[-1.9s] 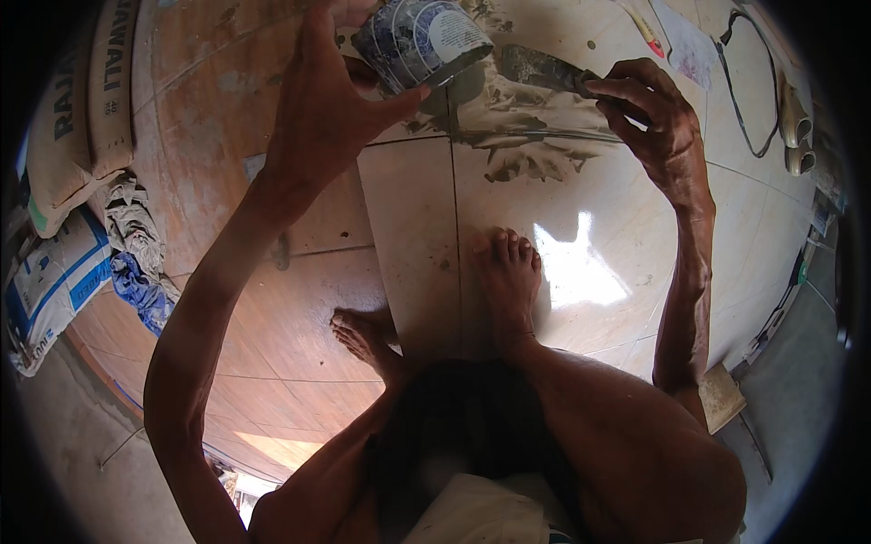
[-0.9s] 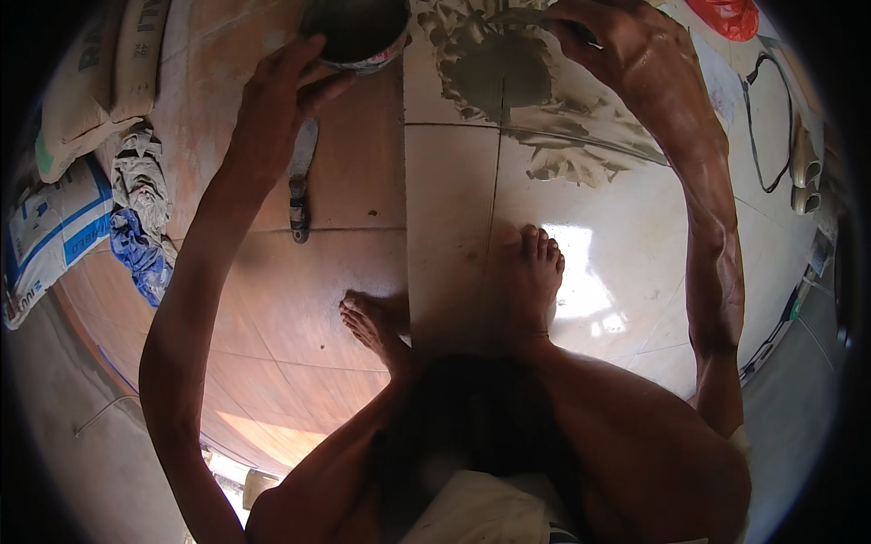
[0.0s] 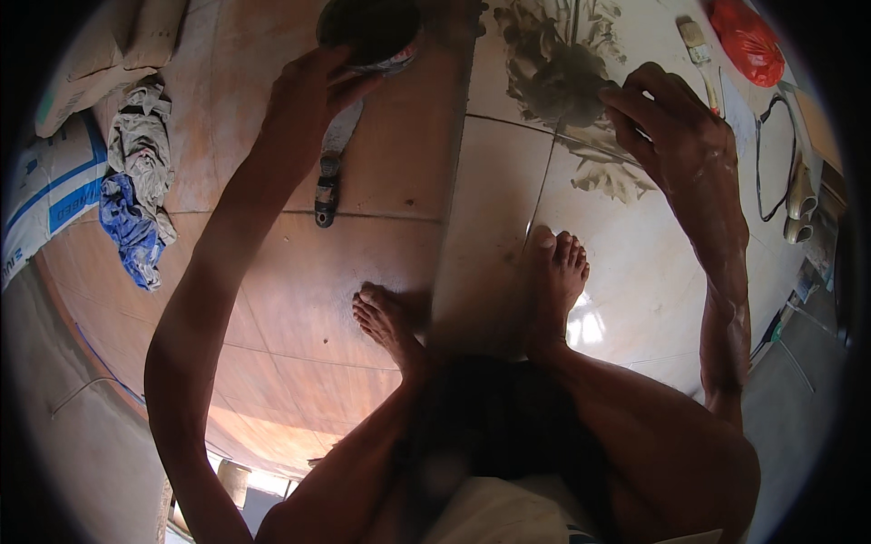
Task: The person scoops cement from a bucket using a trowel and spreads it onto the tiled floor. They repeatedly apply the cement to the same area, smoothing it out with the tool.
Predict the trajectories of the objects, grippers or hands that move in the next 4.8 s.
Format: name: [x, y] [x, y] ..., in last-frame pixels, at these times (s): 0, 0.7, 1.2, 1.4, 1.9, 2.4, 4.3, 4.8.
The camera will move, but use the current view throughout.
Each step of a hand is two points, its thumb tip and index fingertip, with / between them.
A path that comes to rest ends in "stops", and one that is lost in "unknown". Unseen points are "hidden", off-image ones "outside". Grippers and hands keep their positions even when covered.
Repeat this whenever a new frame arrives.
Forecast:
small round cement container with blue and white label: [369, 30] [389, 39] stops
cement-coated trowel with dark handle: [599, 98] [597, 118] [634, 98] [635, 63] [621, 73] [634, 110] [624, 98] [575, 84]
left hand: [342, 52]/[355, 49] [355, 68]/[352, 62] [338, 73]/[335, 69] [320, 95]/[314, 84] [313, 126]/[308, 116] [301, 131]/[301, 119] [310, 142]/[311, 129] [311, 152]/[311, 141]
right hand: [622, 118]/[614, 97] [629, 150]/[620, 128] [659, 125]/[652, 105] [657, 87]/[652, 66] [645, 99]/[643, 82] [664, 135]/[656, 114] [641, 121]/[635, 102] [599, 119]/[587, 92]

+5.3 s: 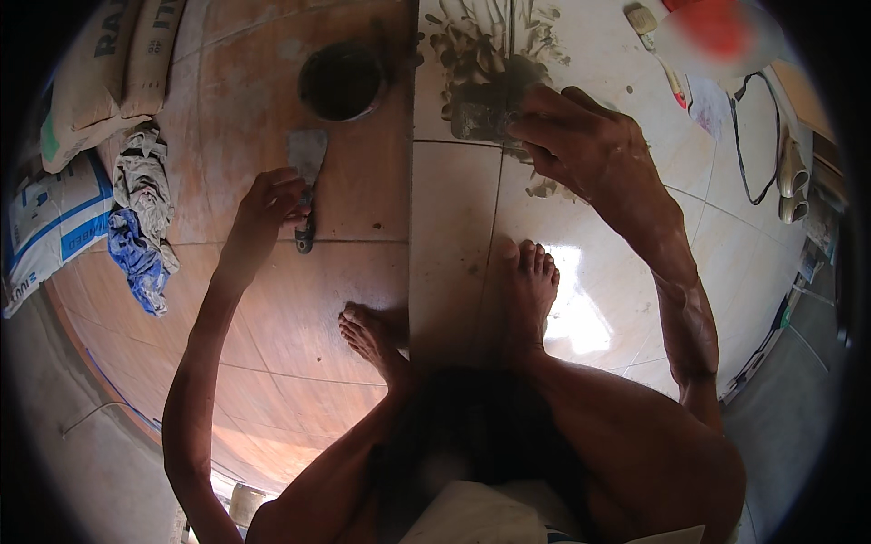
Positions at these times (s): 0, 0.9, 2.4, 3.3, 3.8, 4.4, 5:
cement-coated trowel with dark handle: [508, 125] [561, 114] [568, 135] [608, 102] [590, 74] [534, 74] [557, 113]
right hand: [549, 150]/[532, 134] [588, 138]/[579, 113] [597, 161]/[588, 138] [632, 128]/[622, 108] [628, 93]/[618, 74] [559, 98]/[543, 73] [583, 140]/[571, 117]

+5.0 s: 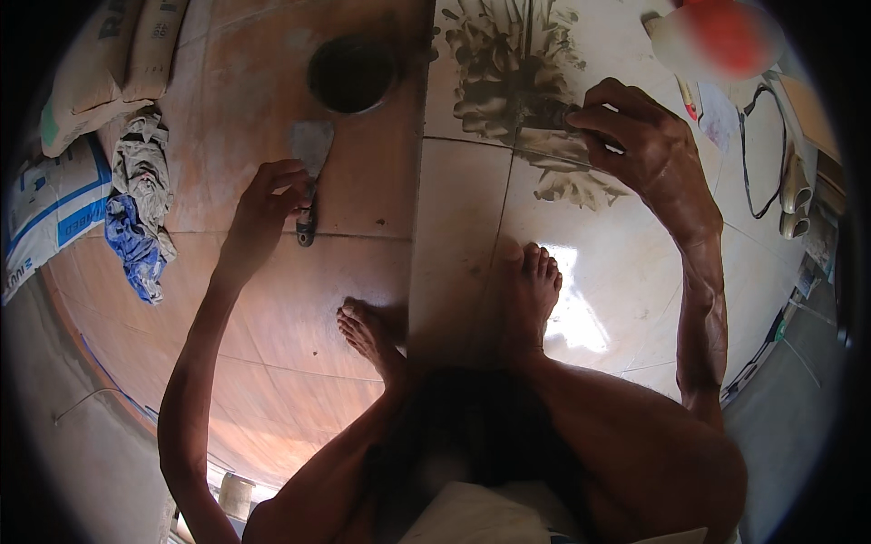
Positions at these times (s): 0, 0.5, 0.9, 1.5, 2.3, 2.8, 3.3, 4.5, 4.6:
cement-coated trowel with dark handle: [566, 116] [558, 92] [575, 106] [608, 99] [599, 92] [623, 110] [604, 137] [601, 153] [604, 151]
right hand: [592, 144]/[581, 121] [588, 116]/[577, 94] [602, 127]/[591, 106] [634, 126]/[633, 97] [581, 109]/[597, 86] [593, 116]/[605, 96] [584, 143]/[602, 126] [583, 152]/[602, 140] [589, 153]/[609, 141]

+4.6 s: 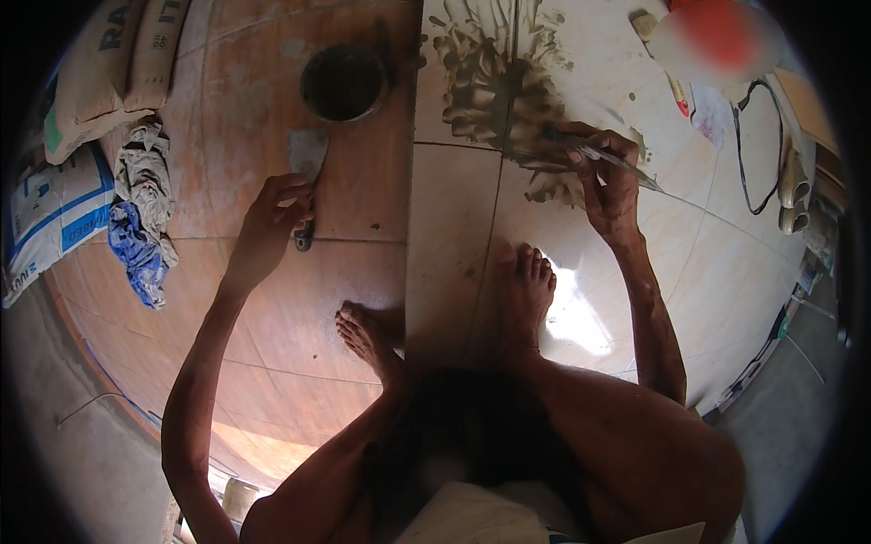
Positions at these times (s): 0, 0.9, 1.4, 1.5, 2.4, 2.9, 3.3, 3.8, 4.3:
cement-coated trowel with dark handle: [593, 152] [590, 160] [584, 158] [585, 155] [585, 161] [574, 88] [548, 94] [534, 112] [517, 129]
right hand: [579, 155]/[599, 142] [574, 157]/[590, 146] [571, 157]/[585, 147] [574, 158]/[589, 148] [569, 163]/[585, 150] [591, 111]/[595, 91] [586, 131]/[562, 104] [590, 143]/[559, 120] [564, 159]/[538, 137]

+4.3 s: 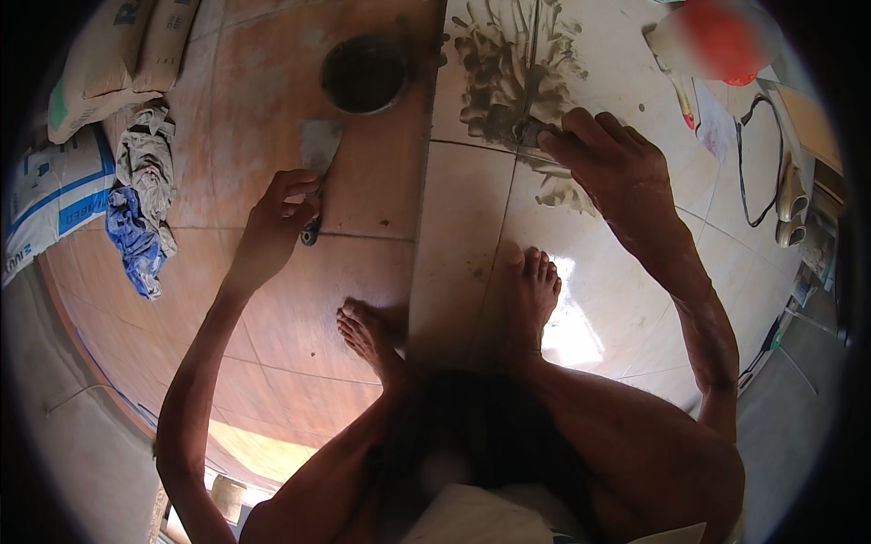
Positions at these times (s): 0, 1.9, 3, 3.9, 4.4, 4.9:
cement-coated trowel with dark handle: [536, 133] [526, 106] [539, 134] [591, 124] [584, 83] [597, 108]
left hand: [313, 200]/[310, 178] [305, 194]/[304, 167] [307, 196]/[304, 171] [304, 188]/[303, 164] [316, 109]/[315, 100] [321, 98]/[319, 87]
right hand: [579, 166]/[558, 143] [574, 139]/[547, 114] [588, 168]/[566, 143] [634, 153]/[615, 131] [627, 111]/[605, 85] [635, 137]/[617, 113]

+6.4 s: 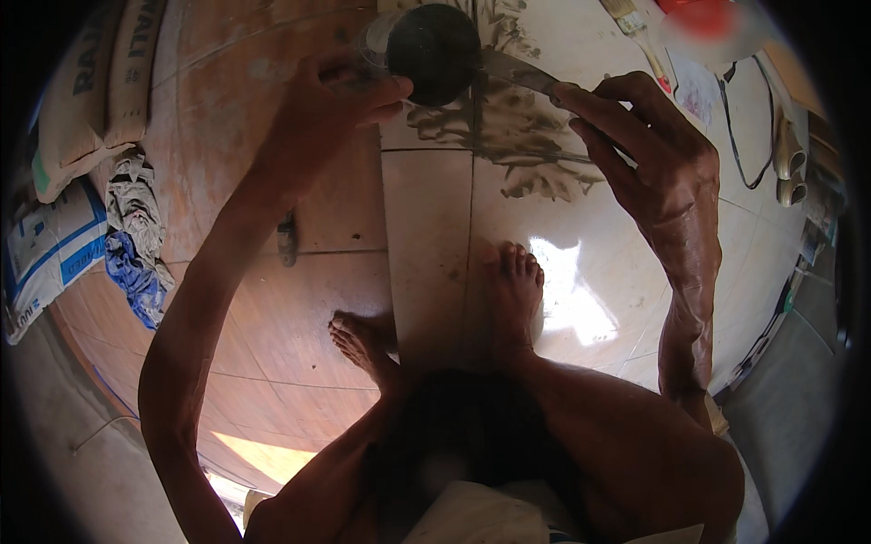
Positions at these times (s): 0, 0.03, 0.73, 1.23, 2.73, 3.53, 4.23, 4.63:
small round cement container with blue and white label: [422, 53] [421, 53] [452, 74] [453, 75] [468, 68] stops
cement-coated trowel with dark handle: [540, 83] [534, 82] [504, 69] [511, 98] [539, 98] [543, 99] [544, 101] [551, 104]
left hand: [400, 80]/[365, 61] [398, 78]/[363, 61] [452, 105]/[387, 65] [451, 113]/[390, 61] [456, 122]/[413, 30] [455, 126]/[423, 34] [455, 129]/[424, 34] [464, 114]/[409, 40]
right hand: [597, 132]/[576, 95] [592, 128]/[569, 92] [543, 111]/[523, 78] [538, 127]/[524, 98] [555, 131]/[549, 98] [566, 134]/[555, 98] [568, 135]/[557, 99] [568, 137]/[568, 102]

